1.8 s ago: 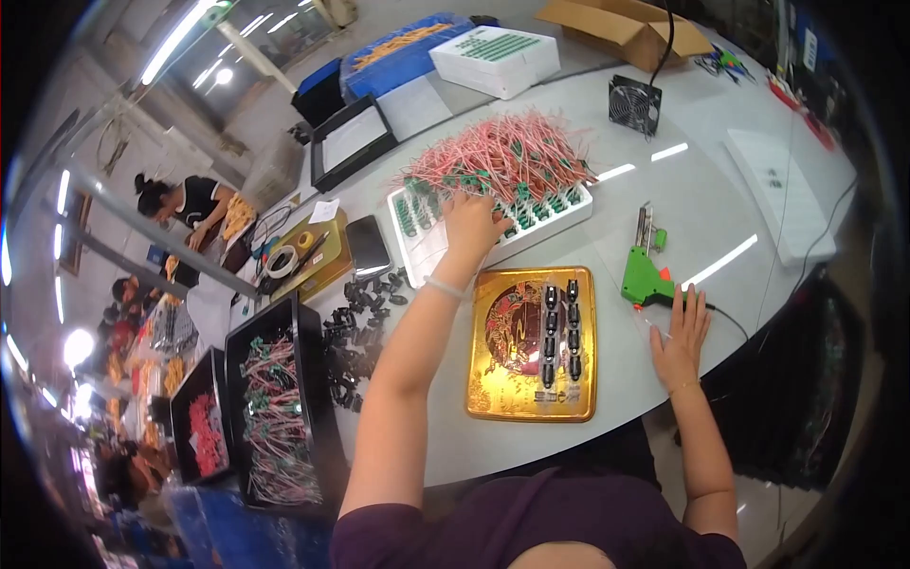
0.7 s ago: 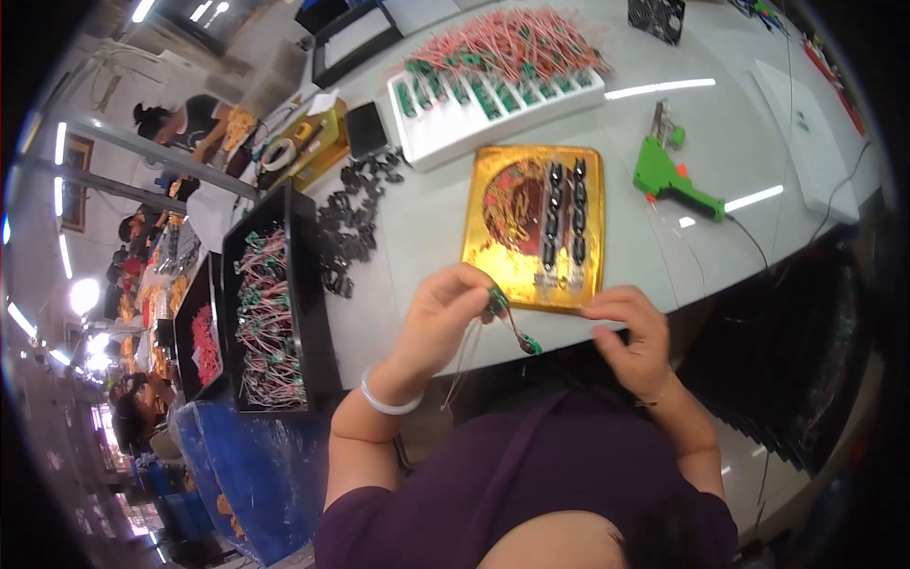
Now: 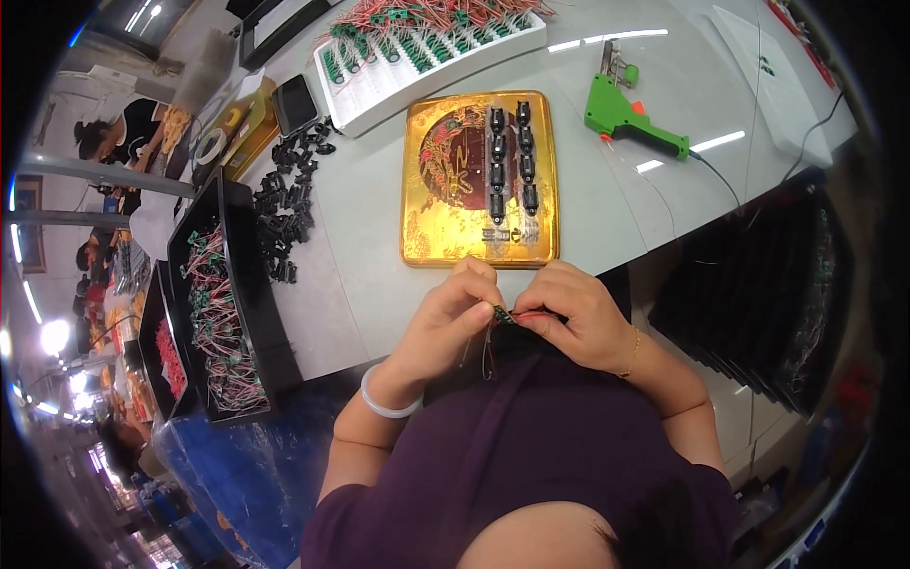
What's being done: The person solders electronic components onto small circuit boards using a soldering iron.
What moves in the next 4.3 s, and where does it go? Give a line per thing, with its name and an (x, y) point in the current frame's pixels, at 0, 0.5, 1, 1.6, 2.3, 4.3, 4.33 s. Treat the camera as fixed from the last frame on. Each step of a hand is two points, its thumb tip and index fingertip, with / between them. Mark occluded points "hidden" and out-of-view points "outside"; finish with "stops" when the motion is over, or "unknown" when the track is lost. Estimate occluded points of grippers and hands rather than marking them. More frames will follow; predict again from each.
green soldering gun: (607, 107) (607, 107) (607, 107) (707, 192) (610, 245) (651, 265) (651, 266)
green circuit board with wires: (502, 314) (509, 324) (420, 211) (415, 258) (404, 270) (432, 276) (432, 276)
left hand: (489, 314)/(496, 312) (505, 346)/(491, 332) (439, 194)/(430, 192) (448, 232)/(440, 238) (412, 224)/(412, 229) (516, 239)/(508, 242) (516, 239)/(508, 242)
right hand: (522, 321)/(525, 314) (522, 322)/(525, 314) (650, 147)/(659, 94) (666, 241)/(682, 184) (586, 306)/(565, 240) (652, 301)/(627, 298) (651, 301)/(627, 299)

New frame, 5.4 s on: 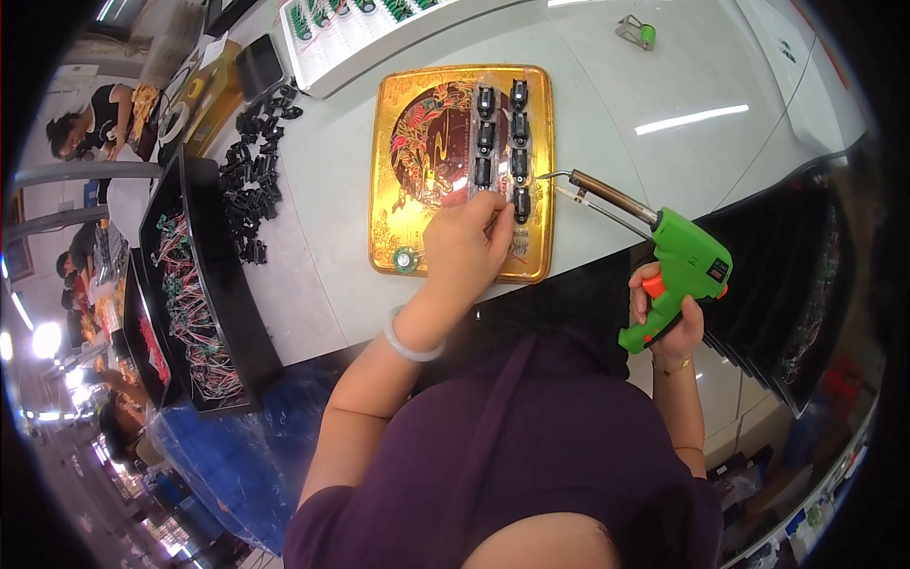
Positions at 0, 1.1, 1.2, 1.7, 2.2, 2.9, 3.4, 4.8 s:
green soldering gun: (688, 256) (674, 255) (672, 255) (667, 250) (666, 251) (679, 254) (679, 252) (687, 253)
green circuit board with wires: (412, 257) (411, 258) (410, 258) (410, 257) (411, 256) (411, 257) (411, 258) (472, 225)
left hand: (508, 212)/(501, 216) (507, 211)/(498, 210) (507, 211)/(498, 210) (507, 210)/(499, 212) (508, 210)/(499, 212) (507, 210)/(499, 211) (508, 211)/(499, 210) (502, 262)/(495, 254)
right hand: (694, 297)/(644, 272) (683, 296)/(637, 276) (682, 294)/(636, 280) (676, 289)/(632, 283) (674, 288)/(633, 285) (690, 293)/(639, 275) (690, 291)/(640, 271) (698, 301)/(643, 264)

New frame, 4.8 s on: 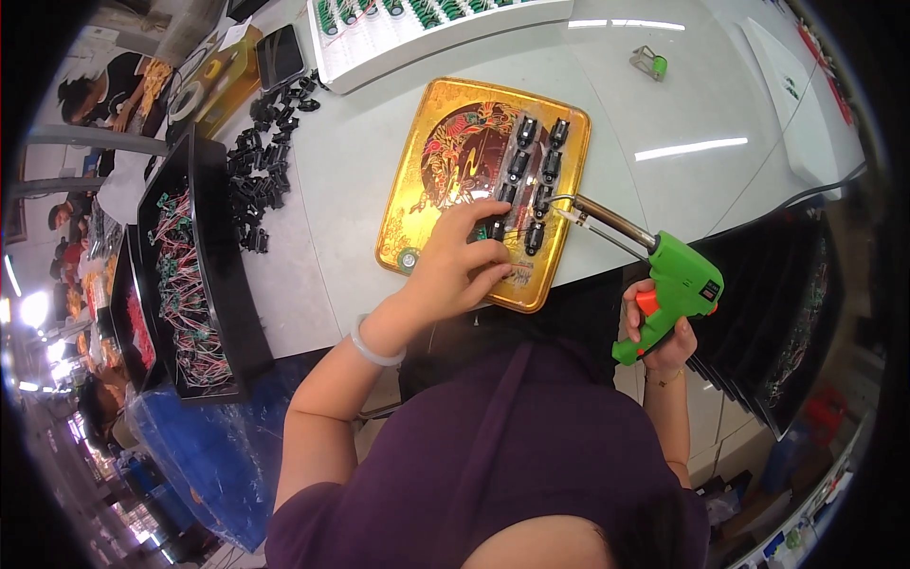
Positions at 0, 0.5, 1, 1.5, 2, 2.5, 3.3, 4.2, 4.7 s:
green soldering gun: (682, 275) (678, 292) (672, 289) (668, 292) (664, 298) (694, 250) (671, 191) (649, 193) (653, 197)
green circuit board with wires: (481, 233) (487, 239) (485, 240) (485, 241) (485, 243) (486, 242) (475, 244) (86, 269) hidden
black plastic battery holder: (535, 238) (535, 238) (535, 238) (535, 238) (535, 238) (535, 238) (535, 238) (106, 256) hidden
right hand: (691, 320)/(640, 283) (695, 335)/(644, 315) (692, 322)/(642, 318) (682, 326)/(637, 325) (672, 335)/(631, 326) (706, 294)/(646, 261) (688, 226)/(632, 200) (669, 233)/(620, 207) (667, 235)/(624, 210)

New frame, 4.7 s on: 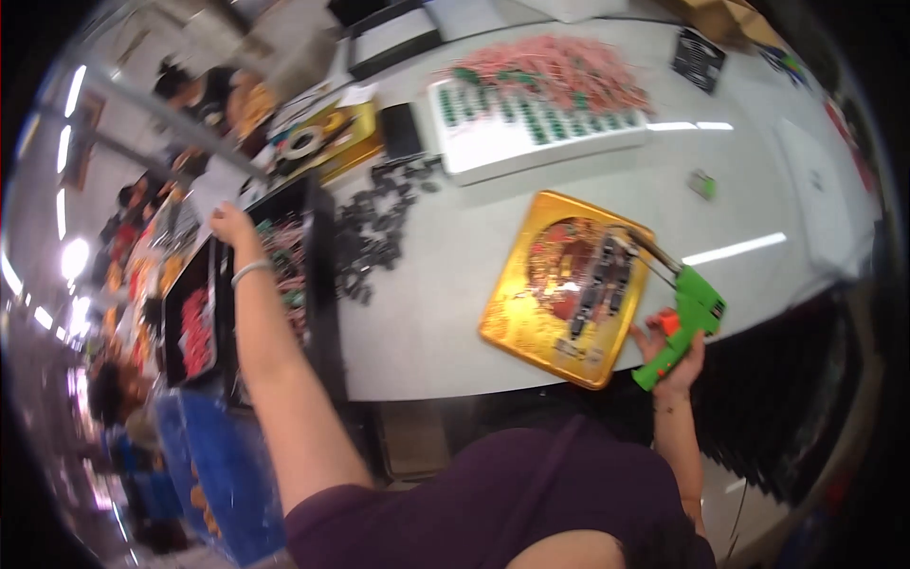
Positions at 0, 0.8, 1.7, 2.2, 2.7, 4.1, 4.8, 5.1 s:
green soldering gun: (697, 303) (690, 310) (683, 308) (695, 311) (682, 322) (702, 378) (695, 374) (694, 373)
green circuit board with wires: hidden hidden (470, 68) (476, 302) (506, 318) (508, 355) stops
left hand: (240, 198)/(236, 205) (520, 96)/(516, 86) (459, 46)/(460, 49) (454, 251)/(455, 251) (521, 298)/(519, 285) (583, 328)/(575, 334) stops
right hand: (705, 333)/(674, 313) (698, 336)/(661, 317) (687, 334)/(655, 315) (699, 339)/(660, 318) (689, 353)/(651, 330) (702, 410)/(674, 380) (699, 403)/(670, 383) (698, 402)/(668, 384)

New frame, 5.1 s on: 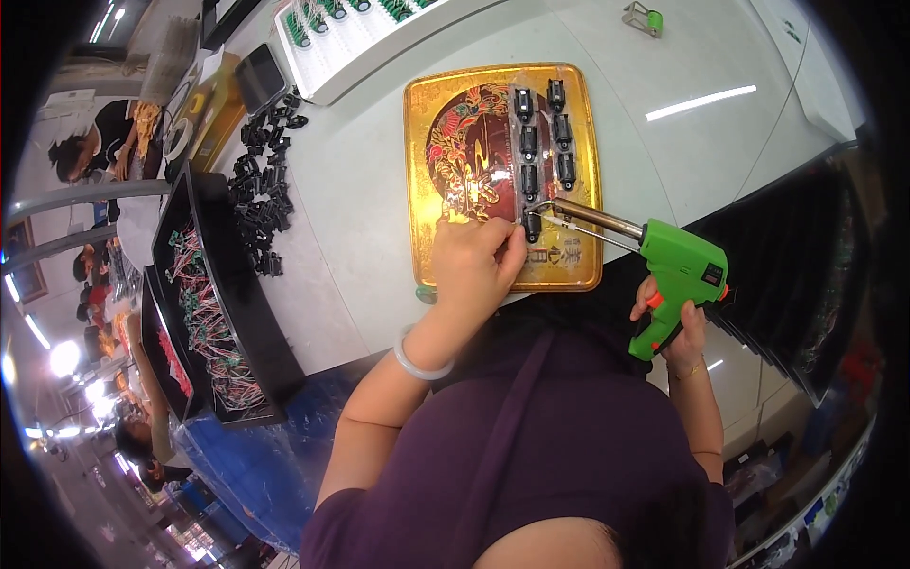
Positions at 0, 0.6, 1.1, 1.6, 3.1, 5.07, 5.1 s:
green soldering gun: (682, 262) (683, 261) (711, 258) hidden (675, 197) (697, 241) (698, 242)
green circuit board with wires: (428, 292) (427, 291) (427, 292) (427, 291) (424, 291) (465, 240) (466, 240)
left hand: (519, 233)/(508, 244) (520, 234)/(509, 246) (518, 234)/(508, 245) (520, 232)/(509, 243) (529, 232)/(512, 211) (519, 243)/(512, 251) (519, 243)/(512, 250)
right hand: (694, 303)/(651, 277) (691, 301)/(653, 288) (722, 303)/(668, 266) unknown

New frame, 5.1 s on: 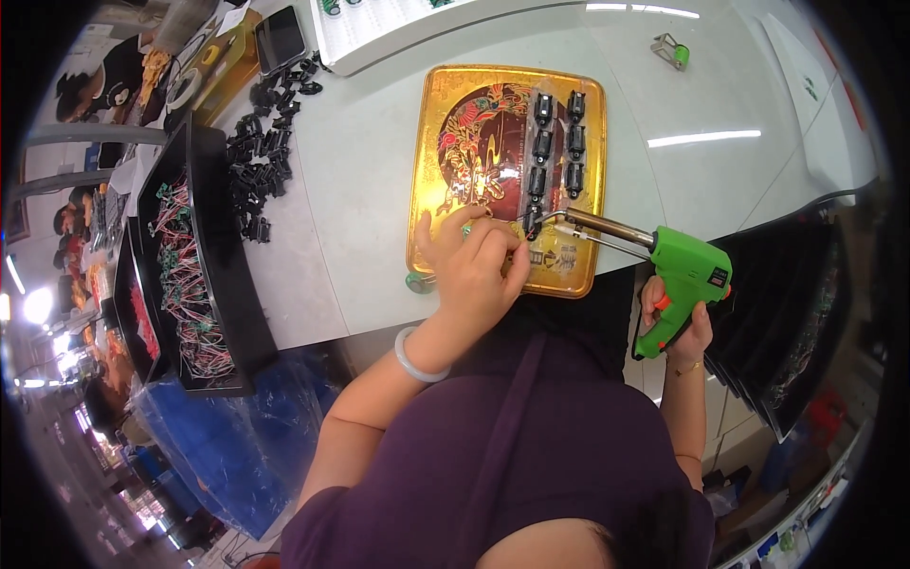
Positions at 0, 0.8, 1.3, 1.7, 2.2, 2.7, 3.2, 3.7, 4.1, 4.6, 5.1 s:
green soldering gun: (690, 267) (679, 264) (679, 272) (679, 278) (692, 264) (665, 201) (663, 189) (664, 184) (665, 181) (662, 202) (653, 209)
green circuit board with wires: (466, 232) (467, 231) (467, 230) (467, 230) (465, 229) (470, 232) (476, 237) (495, 247) (149, 241) hidden hidden
black plastic battery holder: (532, 222) (532, 222) (532, 222) (532, 222) (532, 222) (532, 222) (532, 222) (532, 222) (219, 201) hidden hidden
right hand: (710, 302)/(656, 297) (701, 297)/(650, 295) (694, 306)/(650, 297) (686, 318)/(649, 303) (702, 306)/(648, 280) (687, 240)/(629, 205) (687, 232)/(639, 199) (682, 225)/(629, 200) (683, 222)/(629, 195) (671, 235)/(621, 211) (660, 248)/(615, 217)

